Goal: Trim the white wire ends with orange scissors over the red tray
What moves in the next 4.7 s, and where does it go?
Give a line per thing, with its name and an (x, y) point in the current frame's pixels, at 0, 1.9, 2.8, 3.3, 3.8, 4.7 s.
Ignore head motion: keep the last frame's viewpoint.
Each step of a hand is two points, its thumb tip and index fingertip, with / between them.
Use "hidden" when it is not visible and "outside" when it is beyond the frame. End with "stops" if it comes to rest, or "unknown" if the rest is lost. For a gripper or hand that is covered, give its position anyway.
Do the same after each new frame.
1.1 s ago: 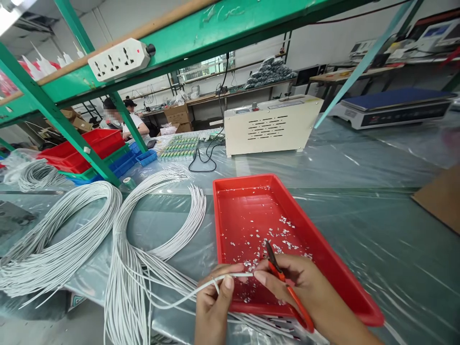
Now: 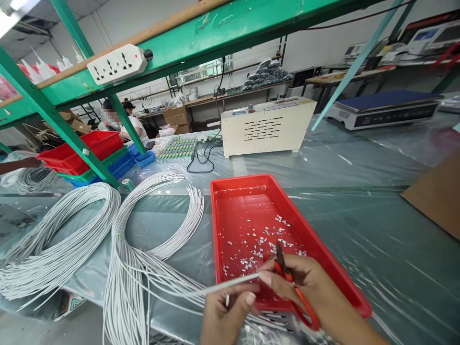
orange-handled scissors: (290, 283) hidden (277, 307) hidden hidden outside
single white wire: (212, 288) (199, 250) (203, 258) (208, 265) (197, 257) (194, 335)
left hand: (257, 298)/(262, 297) (228, 270)/(237, 279) (232, 275)/(241, 275) (234, 271)/(238, 286) (232, 271)/(229, 288) (225, 338)/(237, 331)

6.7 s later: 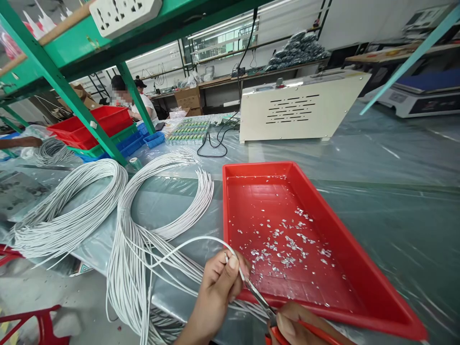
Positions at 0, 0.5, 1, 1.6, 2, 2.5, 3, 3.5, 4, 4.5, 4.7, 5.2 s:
orange-handled scissors: hidden hidden (289, 310) (281, 291) (276, 300) (262, 294) (274, 294) (269, 290) (261, 280) (262, 281) (261, 281) (274, 293)
single white wire: (201, 238) (201, 239) (198, 233) (197, 243) (196, 249) (194, 244) (193, 245) (191, 244) stops
left hand: (237, 255)/(247, 275) (237, 255)/(246, 275) (237, 256)/(245, 278) (238, 263)/(252, 279) (235, 265)/(245, 273) (230, 259)/(241, 268) (230, 258)/(242, 270) (228, 260)/(237, 265) (226, 258)/(236, 266) (227, 258)/(237, 267) (227, 259)/(237, 267) (224, 257)/(235, 261)

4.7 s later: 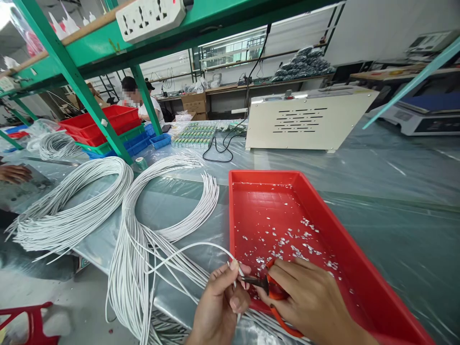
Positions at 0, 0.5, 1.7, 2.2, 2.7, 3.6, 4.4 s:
orange-handled scissors: (272, 288) (287, 301) hidden (319, 316) (312, 289) (304, 295) (305, 301)
single white wire: hidden hidden (236, 342) (267, 296) (265, 264) (271, 276) (271, 278)
left hand: (239, 264)/(248, 272) (236, 261)/(246, 266) outside (273, 304)/(271, 302) (269, 268)/(274, 267) (277, 277)/(283, 290) (271, 284)/(283, 290)
right hand: (263, 273)/(276, 293) (269, 280)/(282, 301) unknown

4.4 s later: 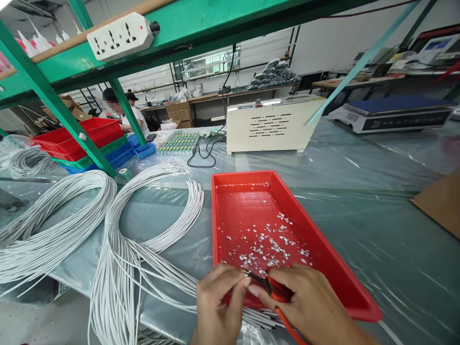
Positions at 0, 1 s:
orange-handled scissors: (276, 292) (299, 279)
left hand: (246, 281)/(257, 285) (265, 306)/(271, 292)
right hand: (253, 281)/(285, 304) (265, 266)/(267, 270)

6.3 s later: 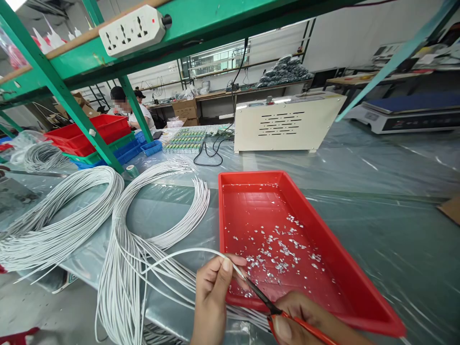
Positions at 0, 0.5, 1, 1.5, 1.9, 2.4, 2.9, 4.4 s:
orange-handled scissors: hidden hidden (294, 313) (277, 304) (272, 304) (271, 302) (278, 291) (265, 302)
single white wire: (198, 249) (199, 254) (201, 255) (205, 263) (207, 266) (206, 267) (208, 281) (205, 277)
left hand: (229, 258)/(245, 260) (230, 260)/(246, 266) (238, 263)/(252, 271) (242, 270)/(256, 278) (247, 274)/(260, 284) (245, 277)/(257, 283) (246, 288)/(259, 293) (245, 270)/(250, 273)

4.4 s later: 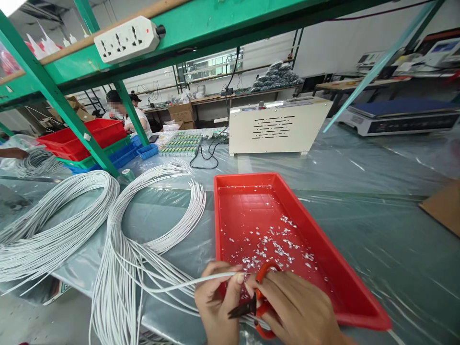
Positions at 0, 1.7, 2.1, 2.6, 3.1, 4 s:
orange-handled scissors: (259, 303) (289, 270) (291, 274) (291, 273) (286, 272) (282, 272)
right hand: (263, 294)/(248, 290) (304, 267)/(292, 274) (303, 267)/(294, 279) (296, 264)/(291, 274) (298, 268)/(287, 276) (296, 270)/(289, 277)

